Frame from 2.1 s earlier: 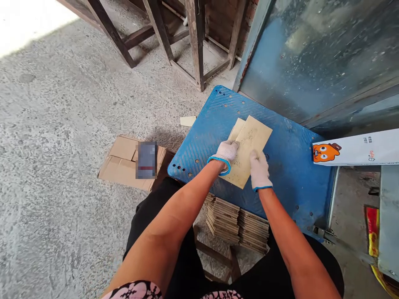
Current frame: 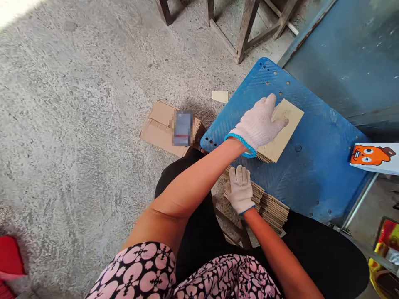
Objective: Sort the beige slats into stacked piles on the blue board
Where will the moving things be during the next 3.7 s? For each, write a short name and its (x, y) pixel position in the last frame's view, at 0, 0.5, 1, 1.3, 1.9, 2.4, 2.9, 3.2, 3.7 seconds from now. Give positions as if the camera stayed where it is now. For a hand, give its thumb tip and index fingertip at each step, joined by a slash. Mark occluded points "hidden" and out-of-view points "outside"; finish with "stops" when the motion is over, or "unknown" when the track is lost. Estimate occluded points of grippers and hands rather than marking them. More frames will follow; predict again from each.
beige slat: hidden hidden hidden hidden (232, 177) (229, 186) (286, 156) (280, 137) (279, 134)
left hand: (285, 120)/(276, 100) (286, 119)/(276, 101) (287, 123)/(278, 109) (288, 124)/(279, 109) (288, 127)/(279, 115) (284, 131)/(277, 125) (286, 144)/(278, 152) (278, 128)/(275, 126) (270, 125)/(269, 123)
right hand: (229, 183)/(232, 169) (229, 185)/(230, 170) (228, 185)/(231, 170) (229, 183)/(230, 170) (224, 187)/(222, 186) (242, 183)/(238, 181) unknown

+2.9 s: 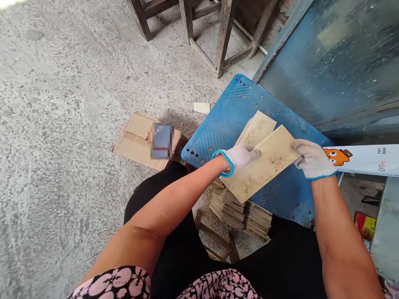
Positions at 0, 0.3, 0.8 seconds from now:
beige slat: (262, 164) (257, 146) (257, 143)
left hand: (260, 152)/(255, 161) (255, 138)/(252, 136) (248, 135)/(247, 133)

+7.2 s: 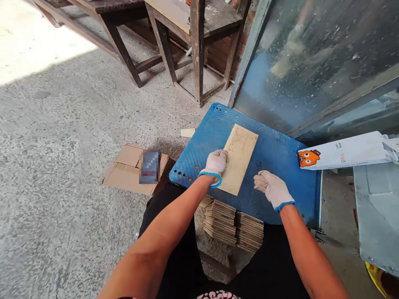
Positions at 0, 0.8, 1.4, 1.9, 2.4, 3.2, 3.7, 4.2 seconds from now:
left hand: (226, 152)/(229, 155) (229, 144)/(229, 147) (227, 148)/(228, 145) (230, 150)/(227, 148) (230, 149)/(226, 148) (229, 152)/(227, 153) unknown
right hand: (261, 170)/(261, 174) (242, 161)/(238, 159) (241, 160)/(238, 155) (238, 162)/(239, 156) (241, 159)/(238, 157) (236, 158)/(243, 157) (235, 159)/(243, 158) (244, 157)/(243, 158)

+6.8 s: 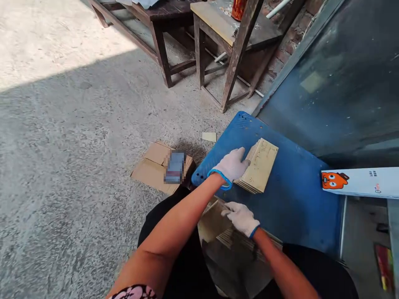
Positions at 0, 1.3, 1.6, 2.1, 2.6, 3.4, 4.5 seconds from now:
beige slat: (214, 220) (271, 165) (268, 161) (263, 162) stops
left hand: (247, 161)/(244, 151) (260, 160)/(260, 162) (264, 162)/(257, 156) (261, 167)/(250, 158) (269, 158)/(256, 144) (257, 151)/(250, 144) (260, 163)/(261, 167)
right hand: (226, 213)/(220, 211) (277, 164)/(274, 160) (273, 161)/(273, 158) (267, 161)/(273, 161) unknown

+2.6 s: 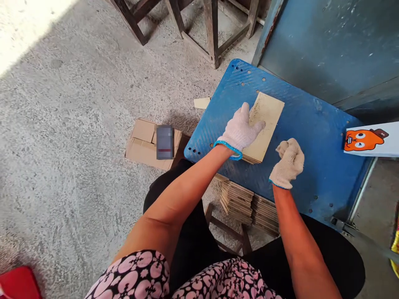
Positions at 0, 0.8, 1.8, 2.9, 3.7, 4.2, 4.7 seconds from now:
beige slat: hidden hidden (269, 135) (265, 127) (263, 127) (263, 128) (265, 124)
left hand: (264, 122)/(248, 104) (243, 115)/(236, 105) (252, 130)/(255, 135) (263, 133)/(254, 120) (261, 131)/(243, 117) (258, 131)/(249, 129) (259, 130)/(247, 119)

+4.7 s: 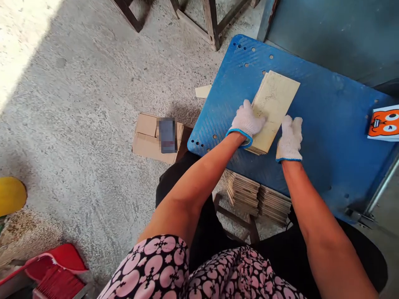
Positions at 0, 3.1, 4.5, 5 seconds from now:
left hand: (265, 118)/(252, 106) (247, 221)/(250, 221) (298, 266)/(296, 254) (320, 293)/(321, 267)

